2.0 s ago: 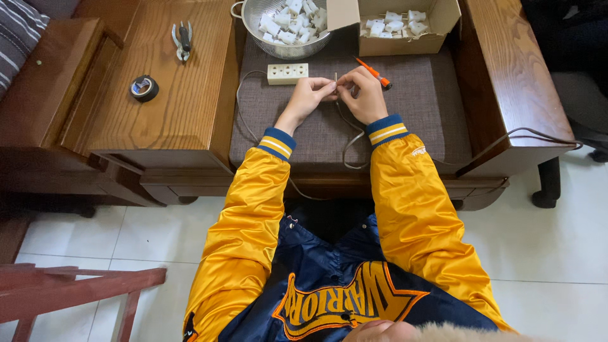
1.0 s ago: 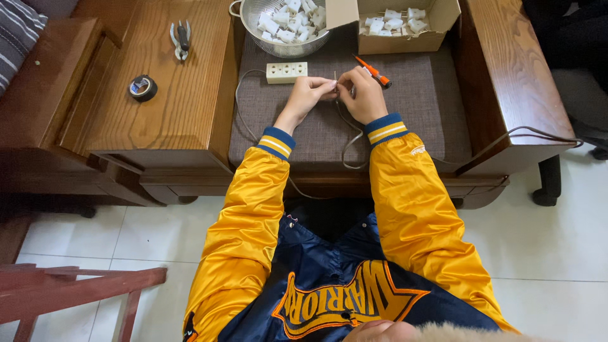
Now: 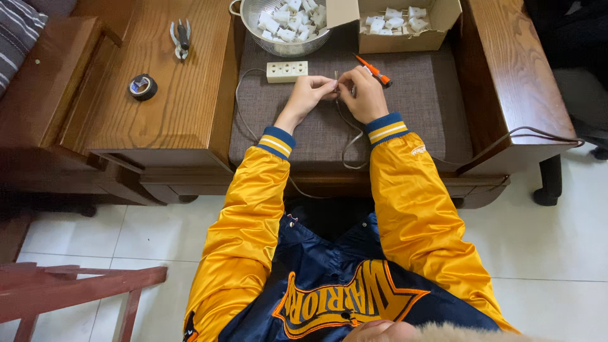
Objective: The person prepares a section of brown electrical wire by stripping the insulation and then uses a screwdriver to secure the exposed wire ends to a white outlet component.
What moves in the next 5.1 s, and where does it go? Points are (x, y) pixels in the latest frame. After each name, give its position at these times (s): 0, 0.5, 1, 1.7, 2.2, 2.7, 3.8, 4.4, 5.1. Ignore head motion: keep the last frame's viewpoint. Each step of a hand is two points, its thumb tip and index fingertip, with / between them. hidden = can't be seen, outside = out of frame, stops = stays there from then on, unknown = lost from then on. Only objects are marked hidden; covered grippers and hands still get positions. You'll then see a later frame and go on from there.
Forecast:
right hand: (340, 86)/(341, 82) (339, 82)/(340, 80) (340, 82)/(341, 80) (339, 84)/(341, 81) (340, 83)/(342, 83) (340, 83)/(341, 81) (341, 83)/(341, 85) (341, 82)/(341, 83) (381, 75)/(389, 59)

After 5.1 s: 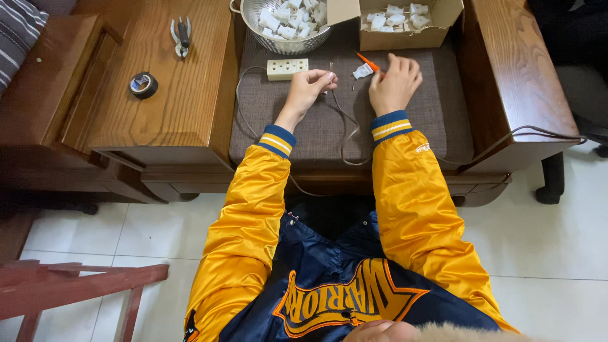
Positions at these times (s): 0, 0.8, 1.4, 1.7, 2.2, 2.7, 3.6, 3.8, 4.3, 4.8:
orange screwdriver: (373, 66) (361, 62) (359, 67) stops
left hand: (333, 74)/(337, 76) (324, 64)/(329, 64) stops
right hand: (381, 72)/(389, 56) (370, 57)/(370, 62) (366, 60)/(367, 66) stops

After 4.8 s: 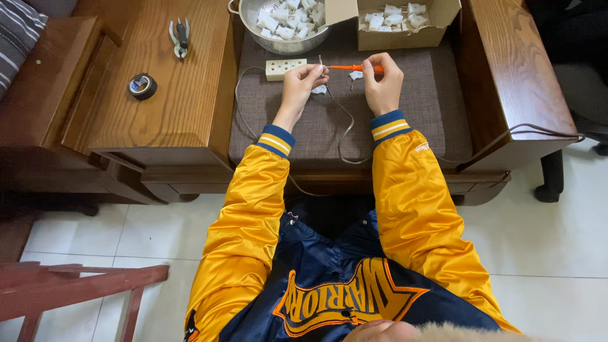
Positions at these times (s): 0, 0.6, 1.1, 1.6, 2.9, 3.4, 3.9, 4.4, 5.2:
right hand: (366, 59)/(366, 66) (366, 60)/(366, 67) (366, 61)/(367, 66) (366, 62)/(366, 65) (368, 60)/(372, 54) (369, 58)/(373, 56) (367, 54)/(372, 60) (370, 57)/(373, 56) (366, 53)/(370, 61)

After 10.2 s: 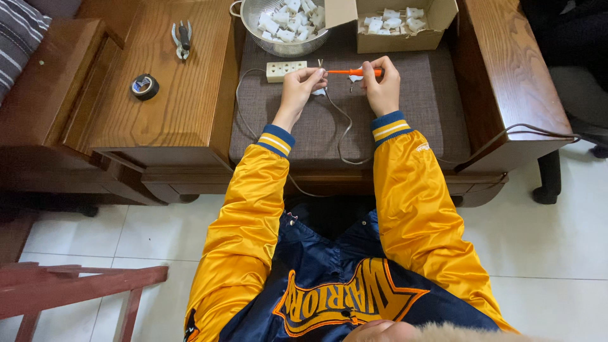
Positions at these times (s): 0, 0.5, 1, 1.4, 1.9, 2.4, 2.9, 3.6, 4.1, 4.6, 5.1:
orange screwdriver: (355, 72) (354, 71) (354, 70) (355, 71) (355, 70) (355, 70) (355, 70) (376, 62) (374, 70) (363, 73) (362, 74)
left hand: (323, 70)/(326, 71) (322, 70)/(326, 70) (322, 70)/(326, 70) (323, 71)/(325, 70) (323, 71)/(326, 70) (323, 70)/(325, 69) (323, 70)/(325, 68) (321, 67)/(324, 62) (319, 67)/(317, 55) (314, 63)/(313, 55) (319, 66)/(317, 61)
right hand: (365, 61)/(369, 72) (362, 63)/(366, 72) (363, 67)/(366, 68) (362, 61)/(367, 72) (360, 66)/(367, 66) (360, 63)/(365, 71) (361, 62)/(367, 71) (385, 54)/(386, 61) (387, 68)/(390, 56) (360, 82)/(356, 73) (359, 83)/(360, 61)

